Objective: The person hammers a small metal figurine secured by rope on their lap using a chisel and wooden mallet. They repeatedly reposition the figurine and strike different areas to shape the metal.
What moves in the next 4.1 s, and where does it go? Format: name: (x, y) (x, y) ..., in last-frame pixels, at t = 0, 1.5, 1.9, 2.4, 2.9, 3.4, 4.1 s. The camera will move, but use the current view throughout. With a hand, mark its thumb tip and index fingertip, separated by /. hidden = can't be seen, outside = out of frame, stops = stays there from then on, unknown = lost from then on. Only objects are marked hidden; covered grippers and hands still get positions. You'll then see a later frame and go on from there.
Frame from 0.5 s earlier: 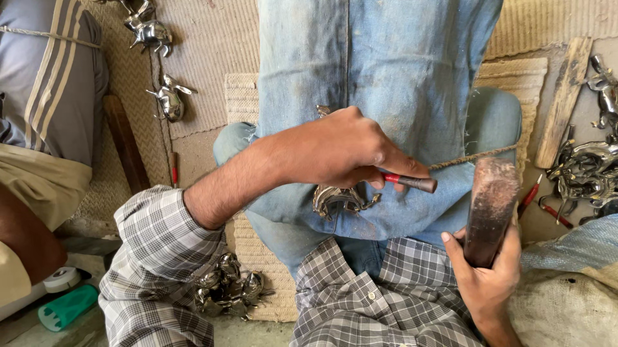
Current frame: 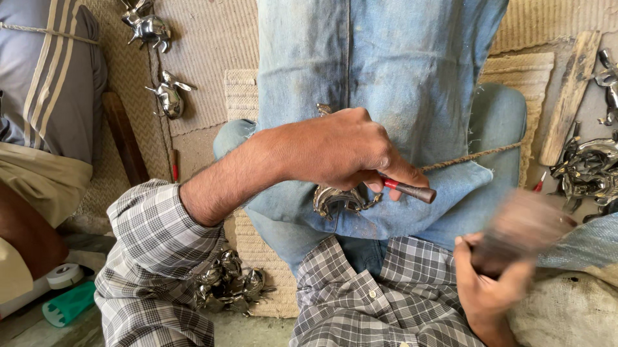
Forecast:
red-banded metal chisel: (407, 189) (408, 178) (407, 184) (405, 192) (286, 166) (273, 185) (312, 153)
dark wooden mallet: (512, 234) (475, 212) (504, 222) (462, 218) (503, 184) (371, 150) (572, 240)
metal horse figurine: (336, 194) (336, 194) (336, 194) (336, 194) (336, 194) (336, 194) (336, 174)
left hand: (379, 192)/(436, 189) (386, 190)/(435, 170) (379, 192)/(438, 182) (382, 191)/(429, 187) (279, 173)/(282, 157) (268, 195)/(269, 180) (330, 168)/(308, 139)
right hand: (462, 243)/(515, 239) (453, 240)/(512, 214) (455, 245)/(513, 222) (454, 239)/(505, 227) (432, 228)/(454, 213) (383, 211)/(398, 163) (476, 214)/(498, 214)

